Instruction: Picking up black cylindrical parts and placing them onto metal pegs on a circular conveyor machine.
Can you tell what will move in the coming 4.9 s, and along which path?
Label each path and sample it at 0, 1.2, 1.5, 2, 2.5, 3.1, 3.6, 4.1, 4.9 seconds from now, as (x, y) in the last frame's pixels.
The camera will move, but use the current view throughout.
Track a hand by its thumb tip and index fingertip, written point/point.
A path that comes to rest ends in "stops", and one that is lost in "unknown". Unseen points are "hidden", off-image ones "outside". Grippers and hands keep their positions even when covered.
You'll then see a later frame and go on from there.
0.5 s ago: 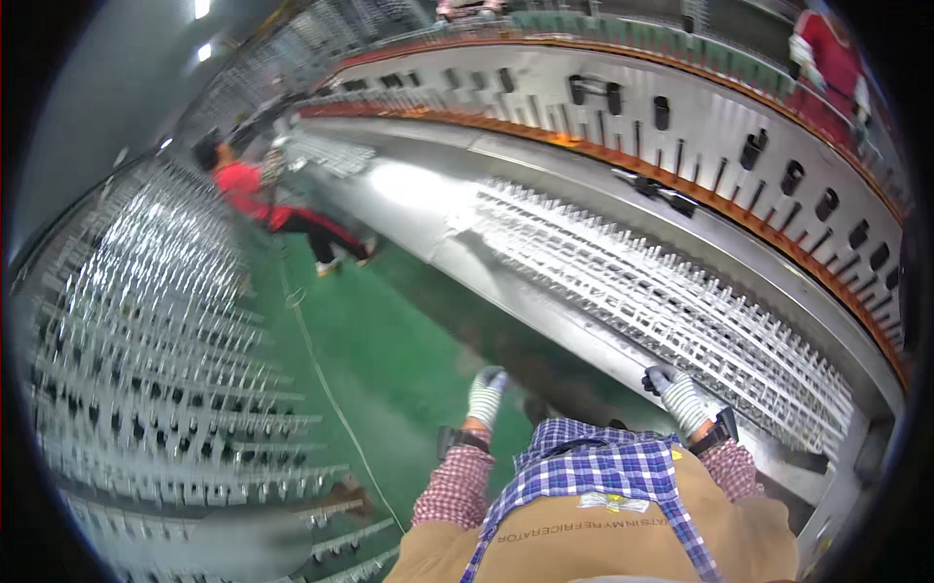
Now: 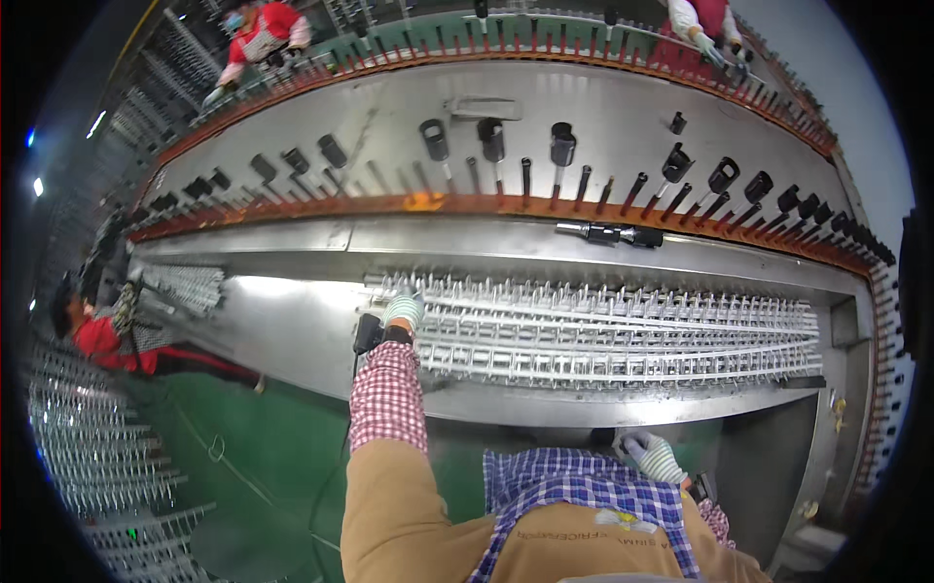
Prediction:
long metal peg rack: hidden (593, 387) (555, 377) (568, 399) (579, 419) stops
black cylindrical part: hidden hidden (441, 142) (441, 142) (444, 194) (574, 207) (380, 416) (382, 381) (380, 378)
black cylindrical part: hidden hidden hidden hidden hidden (554, 245) (392, 447) (387, 413) (443, 385)
black cylindrical part: hidden hidden hidden hidden hidden (753, 228) (673, 334) (557, 396) (518, 398)
left hand: (424, 292)/(417, 289) (373, 439)/(362, 428) (403, 388)/(395, 383) (430, 327)/(434, 307) (512, 196)/(509, 195) (604, 245)/(596, 229) (411, 413)/(414, 413) (407, 401)/(395, 392) (460, 410)/(448, 399)
right hand: (631, 443)/(630, 439) (713, 396)/(692, 381) (724, 403)/(704, 398) (545, 424)/(561, 393) (566, 427)/(566, 405) (738, 249)/(743, 243) (637, 347)/(635, 350) (517, 409)/(517, 410) (498, 423)/(502, 406)

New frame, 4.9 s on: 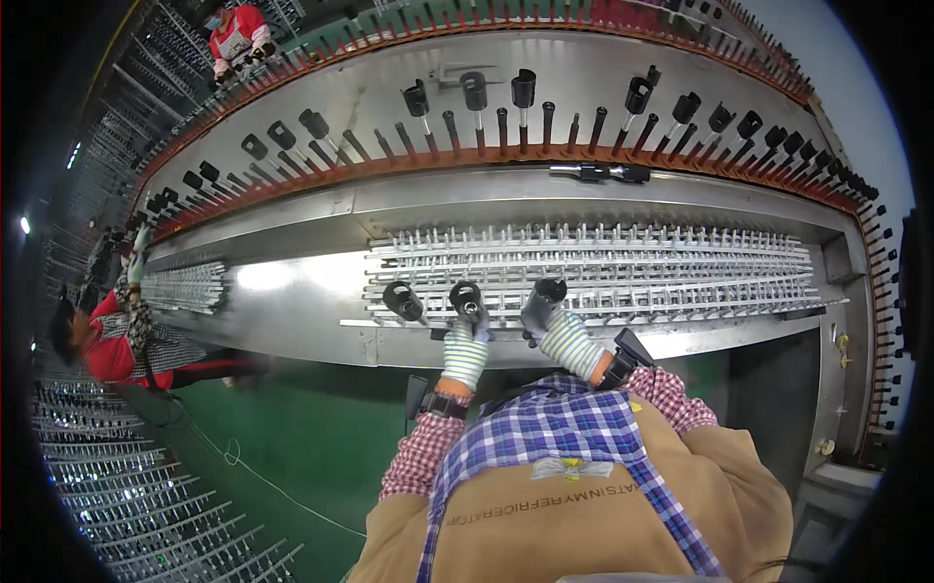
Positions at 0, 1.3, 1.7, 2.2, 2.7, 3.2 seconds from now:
long metal peg rack: (584, 328) (651, 333) (642, 330) (618, 326) (632, 321) (645, 328)
black cylindrical part: (403, 300) (371, 331) (375, 327) (379, 309) (388, 289) (360, 314)
black cylindrical part: (467, 300) (438, 327) (439, 324) (440, 307) (447, 290) (414, 314)
black cylindrical part: (543, 303) (481, 333) (485, 332) (496, 310) (502, 290) (458, 315)
black cylindrical part: hidden (742, 176) (725, 160) (594, 337) (639, 294) (560, 314)
black cylindrical part: hidden hidden (741, 132) (582, 290) (563, 292) (508, 317)
left hand: (487, 323)/(474, 315) (453, 355)/(442, 352) (499, 346)/(475, 327) (496, 325)/(483, 310) (497, 308)/(487, 298) (474, 324)/(453, 310)
right hand: (527, 332)/(529, 314) (717, 156)/(716, 165) (722, 148)/(719, 141) (596, 303)/(577, 308) (613, 304)/(611, 307) (706, 200)/(703, 193)

